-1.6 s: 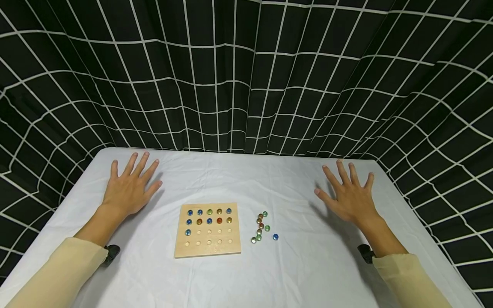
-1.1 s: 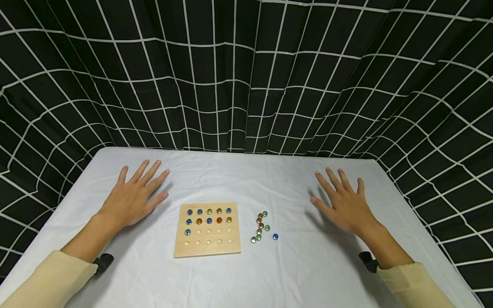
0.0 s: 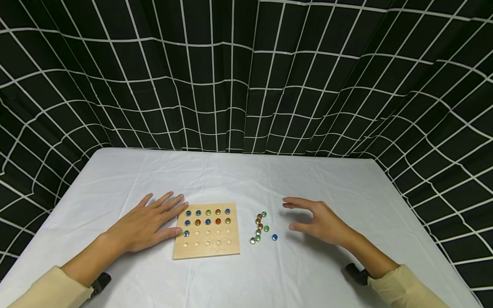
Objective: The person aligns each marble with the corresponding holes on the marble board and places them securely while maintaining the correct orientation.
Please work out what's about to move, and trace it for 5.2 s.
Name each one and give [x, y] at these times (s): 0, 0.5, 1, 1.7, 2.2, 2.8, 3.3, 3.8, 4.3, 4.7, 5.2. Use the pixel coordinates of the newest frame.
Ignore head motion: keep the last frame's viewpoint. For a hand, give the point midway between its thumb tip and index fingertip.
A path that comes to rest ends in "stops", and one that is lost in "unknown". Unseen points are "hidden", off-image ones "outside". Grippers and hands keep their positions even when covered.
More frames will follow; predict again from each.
blue glass marble: [274, 237] [274, 237] [274, 237] [274, 237] [275, 237] [270, 235] [256, 232] [238, 237] [231, 239] stops
right hand: [290, 214] [284, 226] [281, 233] [277, 234] [277, 236] [272, 233] [259, 231] [241, 236] [233, 239] [231, 240] [251, 222]

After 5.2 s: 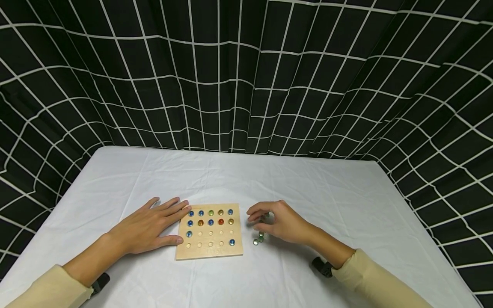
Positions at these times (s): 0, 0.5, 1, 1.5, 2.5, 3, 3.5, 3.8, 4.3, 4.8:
green glass marble: [269, 230] [269, 230] [269, 230] [269, 228] [241, 226] [233, 229] stops
right hand: [255, 223] [273, 224] [272, 228] [272, 229] [245, 225] [235, 230] [234, 228] [246, 216] [266, 206] [269, 210]

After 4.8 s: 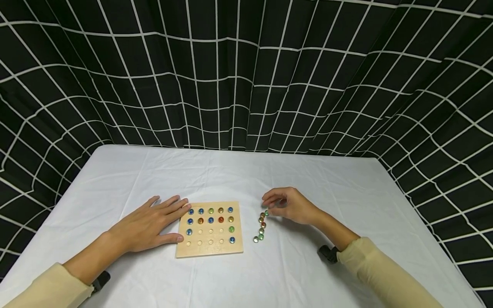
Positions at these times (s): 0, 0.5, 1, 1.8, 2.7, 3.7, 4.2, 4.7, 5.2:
green glass marble: [267, 213] [267, 212] [266, 212] [249, 216] [224, 236] [221, 241] stops
right hand: [269, 208] [269, 211] [268, 211] [252, 214] [225, 236] [236, 224] [262, 213] stops

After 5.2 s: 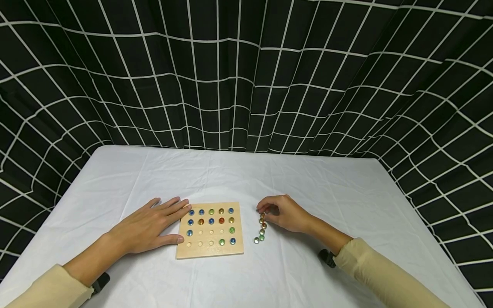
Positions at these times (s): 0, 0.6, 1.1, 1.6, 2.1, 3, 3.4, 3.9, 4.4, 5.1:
amber glass marble: [263, 215] [254, 215] [234, 220] [223, 226] [222, 230] stops
right hand: [265, 215] [257, 213] [239, 219] [226, 226] [224, 228] [250, 214] [263, 214] [265, 218] stops

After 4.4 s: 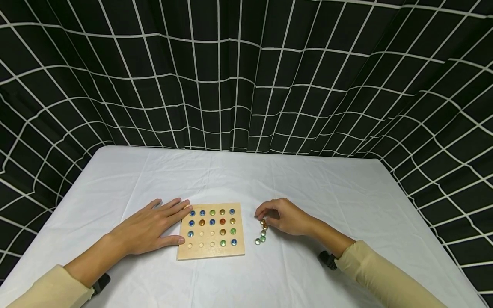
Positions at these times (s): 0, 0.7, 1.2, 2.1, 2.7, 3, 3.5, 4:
amber glass marble: [263, 222] [261, 221] [255, 216] [230, 223] [217, 232] [213, 236] [212, 241] [212, 244]
right hand: [265, 220] [263, 220] [258, 216] [233, 224] [219, 231] [215, 236] [213, 242] [224, 228]

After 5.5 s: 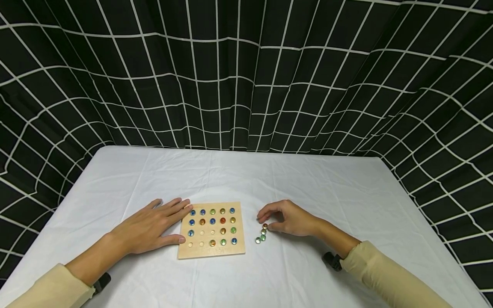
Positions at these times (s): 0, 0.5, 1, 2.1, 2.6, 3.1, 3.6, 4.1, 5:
reddish-orange glass marble: [265, 226] [265, 226] [259, 221] [225, 224] [215, 228] [213, 231] stops
right hand: [267, 225] [266, 225] [263, 220] [226, 225] [216, 228] [213, 228] [220, 225] [251, 221] [267, 231]

